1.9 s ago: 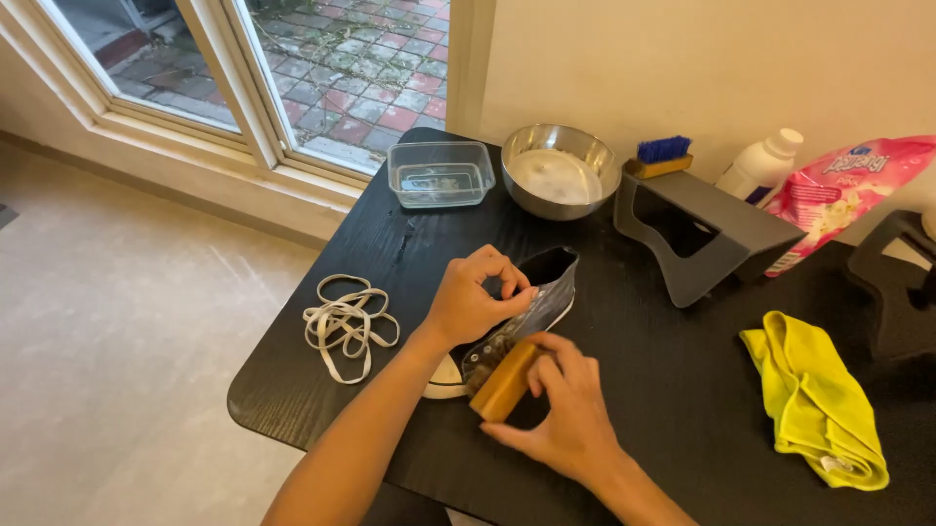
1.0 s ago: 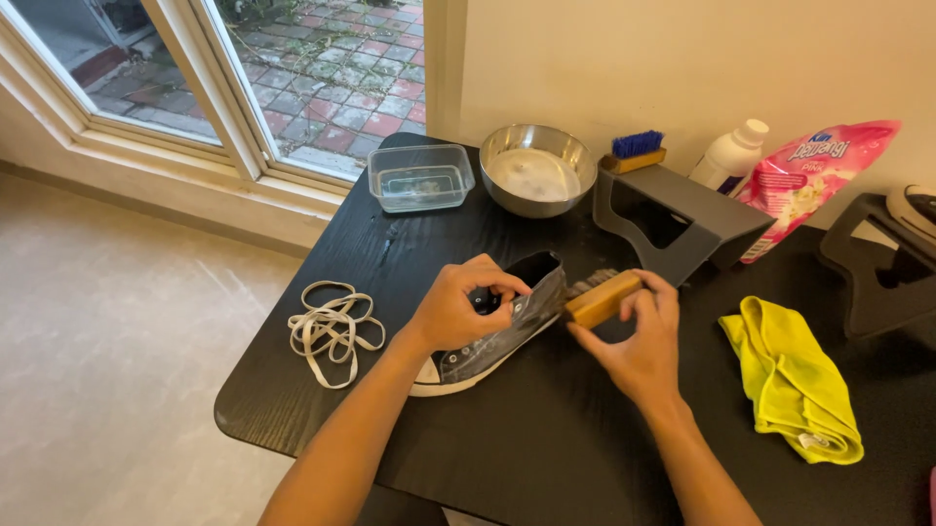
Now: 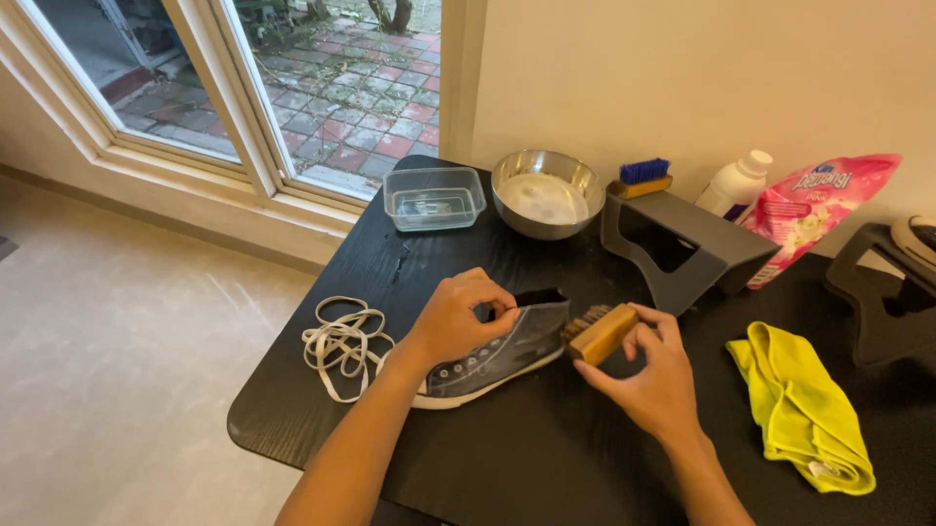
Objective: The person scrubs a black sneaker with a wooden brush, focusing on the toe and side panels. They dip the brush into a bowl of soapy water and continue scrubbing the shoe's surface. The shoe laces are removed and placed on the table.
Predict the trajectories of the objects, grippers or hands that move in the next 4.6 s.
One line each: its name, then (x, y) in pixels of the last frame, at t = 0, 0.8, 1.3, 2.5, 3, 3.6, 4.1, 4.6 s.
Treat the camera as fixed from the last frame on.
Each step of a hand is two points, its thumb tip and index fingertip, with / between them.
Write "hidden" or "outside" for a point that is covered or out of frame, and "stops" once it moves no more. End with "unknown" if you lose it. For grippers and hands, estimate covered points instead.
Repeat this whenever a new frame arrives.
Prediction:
wooden brush with brown bristles: (600, 333) (573, 326) (590, 315) (587, 324) (585, 329) (586, 325) (593, 332) (600, 319)
left hand: (517, 312)/(510, 320) (530, 313)/(531, 314) (531, 314)/(531, 317) (527, 336)/(528, 333) (524, 332)/(525, 332) (525, 333)/(525, 332) (530, 331)/(531, 332) (534, 331)/(536, 329)
right hand: (583, 367)/(636, 367) (549, 359)/(599, 361) (566, 347)/(615, 359) (566, 358)/(603, 353) (566, 364)/(606, 354) (570, 361)/(602, 353) (575, 367)/(609, 358) (580, 351)/(615, 348)

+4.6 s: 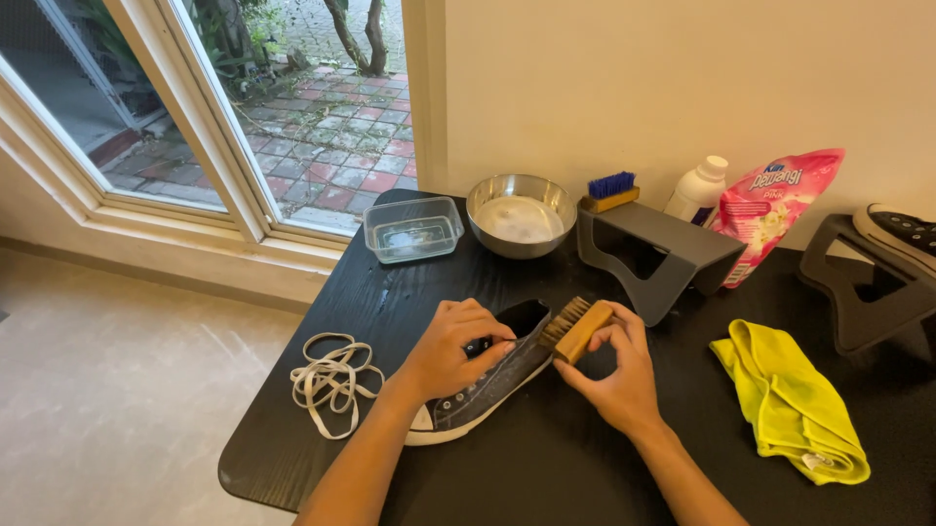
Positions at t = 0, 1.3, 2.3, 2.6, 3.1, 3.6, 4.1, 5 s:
wooden brush with brown bristles: (576, 329) (577, 325) (562, 345) (575, 330) (573, 340) (534, 365) (539, 348) (552, 344)
right hand: (561, 362)/(594, 356) (560, 360)/(591, 350) (546, 387)/(580, 369) (554, 366)/(586, 354) (559, 365)/(585, 359) (523, 408)/(553, 388) (524, 390)/(553, 374) (535, 382)/(566, 369)

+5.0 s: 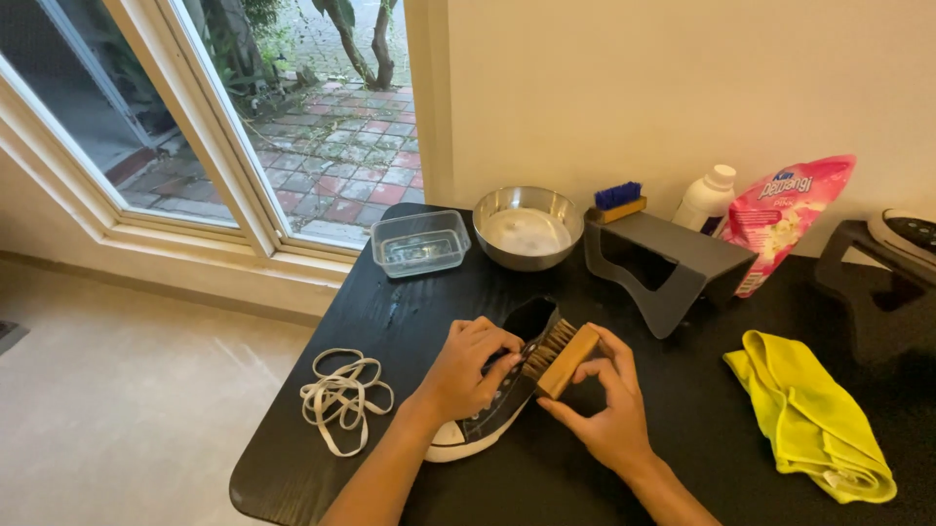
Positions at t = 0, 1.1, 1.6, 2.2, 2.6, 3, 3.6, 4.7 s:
wooden brush with brown bristles: (562, 359) (563, 361) (568, 361) (583, 351) (572, 353) (561, 367) (575, 344) (567, 360)
left hand: (516, 355)/(520, 356) (520, 361)/(525, 360) (517, 369)/(520, 368) (517, 374)/(518, 370) (521, 372)/(520, 368) (521, 368)/(517, 367) (517, 368)/(513, 365) (508, 365)/(503, 367)
right hand: (545, 399)/(576, 385) (548, 399)/(581, 388) (554, 401)/(586, 387) (568, 387)/(598, 378) (562, 393)/(593, 392) (550, 408)/(589, 407) (564, 381)/(594, 386) (558, 402)/(585, 396)

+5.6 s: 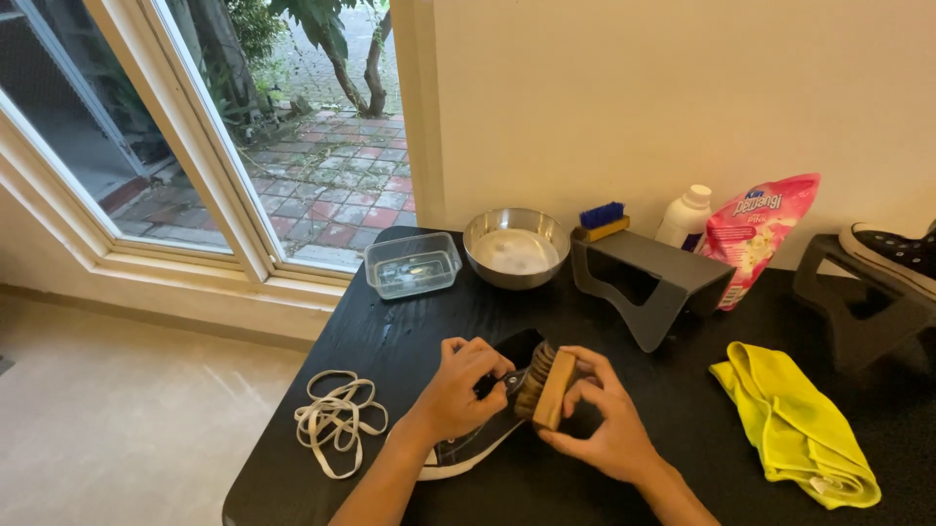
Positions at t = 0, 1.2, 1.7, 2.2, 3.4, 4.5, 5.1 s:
wooden brush with brown bristles: (547, 387) (572, 359) (547, 372) (534, 389) (572, 367) (558, 357) (563, 354)
left hand: (501, 384)/(505, 382) (506, 380)/(503, 383) (502, 379)/(495, 382) (503, 376)/(498, 379) (498, 386)/(491, 387) (506, 367)/(510, 370) (508, 368)/(518, 365)
right hand: (543, 429)/(571, 420) (553, 393)/(580, 391) (534, 416)/(561, 404) (519, 430)/(549, 419) (564, 408)/(601, 395) (540, 392)/(586, 395) (543, 390)/(593, 398)

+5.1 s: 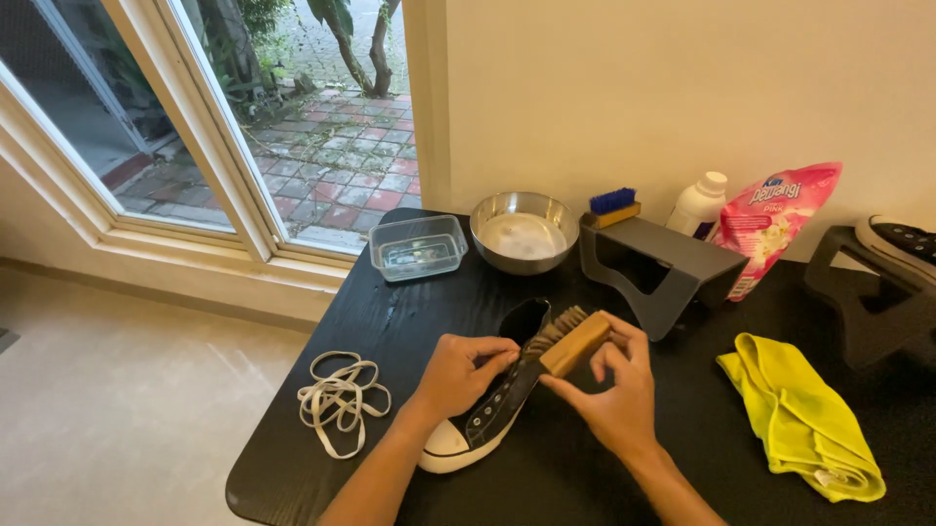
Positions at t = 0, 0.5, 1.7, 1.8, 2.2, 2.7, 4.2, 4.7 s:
wooden brush with brown bristles: (570, 342) (530, 383) (530, 376) (523, 385) (521, 390) (518, 391) (505, 416) (540, 378)
right hand: (549, 377)/(600, 386) (521, 430)/(564, 419) (518, 425)/(558, 412) (509, 432)/(536, 414) (512, 437)/(533, 409) (506, 442)/(542, 404) (497, 471)/(536, 424) (519, 419)/(568, 394)

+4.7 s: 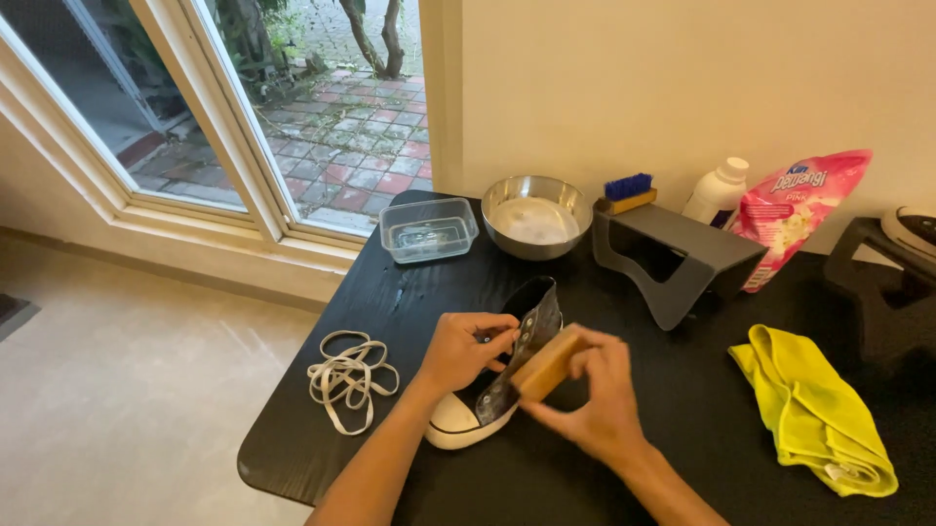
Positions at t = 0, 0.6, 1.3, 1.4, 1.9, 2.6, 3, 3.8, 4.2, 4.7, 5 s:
wooden brush with brown bristles: (548, 364) (570, 341) (543, 368) (576, 339) (587, 340) (511, 407) (488, 430) (521, 388) (576, 343) (592, 335) (605, 335)
left hand: (519, 334)/(525, 328) (521, 343)/(530, 339) (521, 340)/(527, 333) (519, 340)/(527, 334) (517, 351)/(523, 349) (514, 346)/(519, 343) (516, 343)/(520, 337) (519, 336)/(521, 329) (519, 349)/(524, 343) stops
right hand: (526, 404)/(576, 380) (549, 381)/(598, 365) (528, 413)/(578, 389) (556, 376)/(608, 362) (566, 375)/(618, 358) (499, 449)/(546, 415) (480, 474)/(529, 431) (504, 431)/(552, 405) (556, 382)/(608, 378) (572, 376)/(622, 358) (589, 369)/(636, 355)

